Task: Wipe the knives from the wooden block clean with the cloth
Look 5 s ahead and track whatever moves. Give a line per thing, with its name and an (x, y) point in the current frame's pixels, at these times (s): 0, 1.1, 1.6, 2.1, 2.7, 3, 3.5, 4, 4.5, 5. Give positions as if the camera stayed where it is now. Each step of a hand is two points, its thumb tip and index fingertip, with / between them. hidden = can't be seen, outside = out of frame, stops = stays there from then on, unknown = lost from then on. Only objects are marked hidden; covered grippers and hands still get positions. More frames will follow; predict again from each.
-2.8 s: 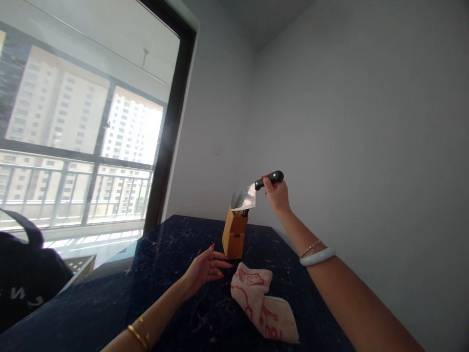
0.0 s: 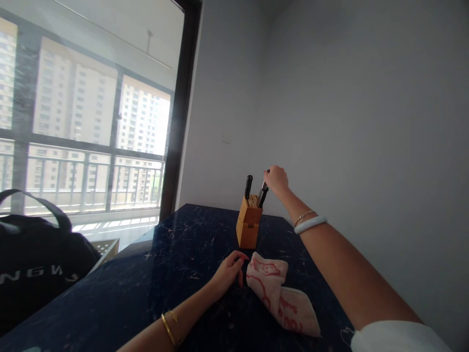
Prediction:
black-handled chef's knife: (265, 183) (229, 233) (218, 234) (240, 236) (241, 265) (234, 271) stops
pale cloth with red print: (279, 295) (279, 295) (279, 295) (280, 288) (269, 284) stops
left hand: (245, 257)/(249, 260) (238, 241)/(249, 242) (227, 240)/(229, 242) (232, 251)/(228, 261) (241, 275)/(234, 278) (240, 278)/(237, 278) (236, 275)/(235, 271) (236, 277)/(235, 274) (236, 277)/(235, 278) (234, 278)/(232, 279)
right hand: (266, 173)/(267, 176) (262, 233)/(260, 238) (244, 254)/(244, 251) (259, 254)/(257, 256) (253, 254)/(250, 256) (242, 263)/(241, 263) (241, 266)/(240, 264) (243, 264)/(241, 265) (240, 267)/(237, 268) (244, 266)/(242, 267)

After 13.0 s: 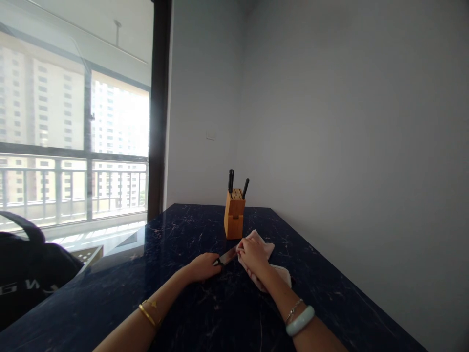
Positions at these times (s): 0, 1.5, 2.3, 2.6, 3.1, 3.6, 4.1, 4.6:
right hand: (241, 251)/(238, 251) (246, 242)/(243, 242) (241, 242)/(240, 240) (244, 243)/(239, 239) (244, 242)/(239, 240) stops

